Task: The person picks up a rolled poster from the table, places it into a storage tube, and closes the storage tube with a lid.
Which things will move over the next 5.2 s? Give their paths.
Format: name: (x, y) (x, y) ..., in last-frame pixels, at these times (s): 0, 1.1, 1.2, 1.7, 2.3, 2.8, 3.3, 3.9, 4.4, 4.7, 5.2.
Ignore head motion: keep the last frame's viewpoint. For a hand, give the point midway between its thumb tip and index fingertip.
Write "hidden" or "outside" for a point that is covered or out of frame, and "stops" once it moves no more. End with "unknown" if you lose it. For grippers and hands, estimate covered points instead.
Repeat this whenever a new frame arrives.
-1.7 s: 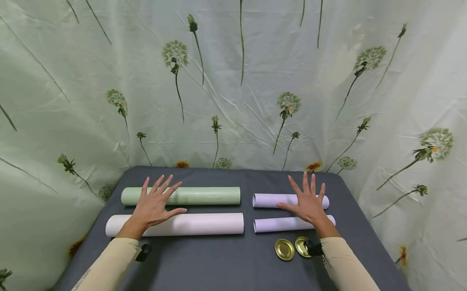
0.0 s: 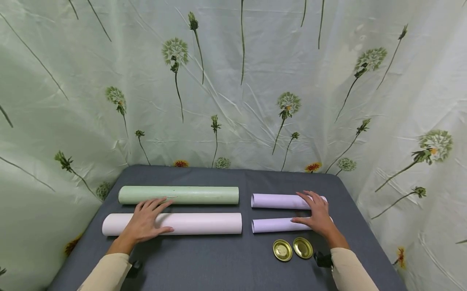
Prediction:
pale pink storage tube: (173, 224) (173, 224) (173, 224) (173, 224) (173, 224) (173, 224) (173, 225) (171, 219) (170, 215) stops
rolled lavender poster: (292, 225) (292, 225) (292, 225) (292, 224) (293, 220) (295, 215) (296, 211) (294, 210) (293, 209) (290, 208) (286, 209)
left hand: (170, 217) (169, 225) (168, 225) (169, 226) (169, 226) (168, 227) (166, 227) (164, 221) (163, 217) stops
right hand: (293, 209) (295, 226) (295, 226) (296, 225) (297, 223) (299, 217) (300, 214) (298, 212) (297, 210) (295, 211) (291, 211)

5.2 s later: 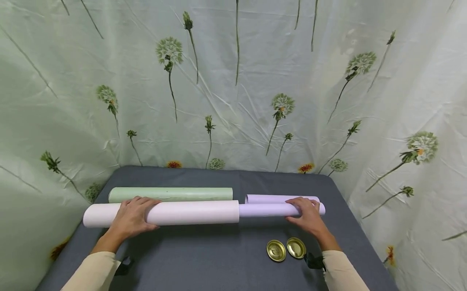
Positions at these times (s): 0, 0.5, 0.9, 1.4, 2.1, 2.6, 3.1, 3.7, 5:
rolled lavender poster: (280, 209) (275, 211) (270, 211) (266, 212) (260, 213) (256, 212) stops
right hand: (285, 212) (280, 213) (277, 213) (274, 215) (267, 216) (263, 215) (257, 214) (248, 216) (258, 211)

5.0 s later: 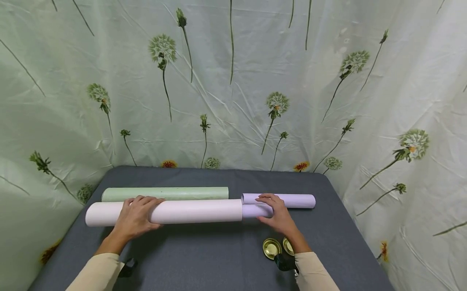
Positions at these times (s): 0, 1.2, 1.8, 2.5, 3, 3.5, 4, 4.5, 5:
right hand: (254, 210) (268, 212) (264, 212) (255, 211) (249, 211) (244, 210) (241, 210) (245, 212) (267, 220)

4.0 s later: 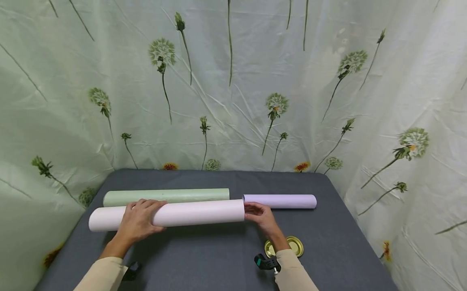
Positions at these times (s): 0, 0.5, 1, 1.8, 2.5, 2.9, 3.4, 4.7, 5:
round gold metal lid: (295, 246) (295, 246) (295, 246) (295, 246) (295, 246) (295, 247) (293, 246) (277, 226) (273, 221)
right hand: (241, 211) (246, 213) (268, 221) (287, 232) (291, 245) (290, 250) (289, 249) (270, 227) (265, 223)

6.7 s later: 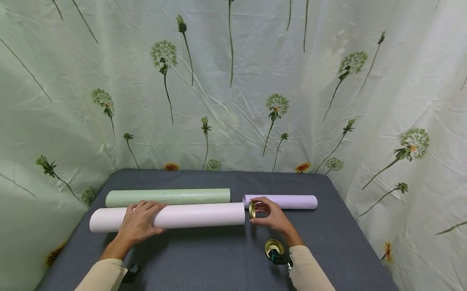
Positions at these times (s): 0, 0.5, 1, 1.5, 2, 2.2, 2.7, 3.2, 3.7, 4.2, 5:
right hand: (249, 211) (246, 211) (244, 211) (244, 212) (245, 214) (246, 215) (245, 215) (243, 215) (245, 216) (244, 215) (226, 217)

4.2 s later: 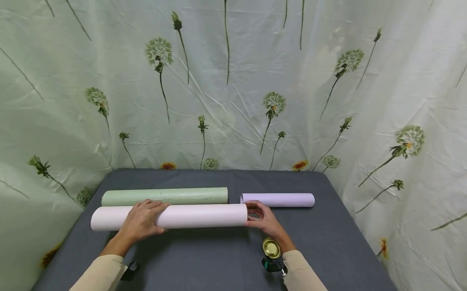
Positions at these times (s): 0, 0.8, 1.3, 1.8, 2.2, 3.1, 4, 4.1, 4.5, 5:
pale pink storage tube: (170, 217) (169, 216) (170, 217) (168, 220) (166, 223) stops
left hand: (164, 219) (164, 218) (166, 219) (164, 223) (162, 226) (158, 228) (161, 229) (162, 227) (161, 212) (154, 199)
right hand: (242, 214) (224, 216) (218, 216) (216, 220) (212, 222) (207, 225) (205, 225) (205, 225) (214, 219) (242, 204)

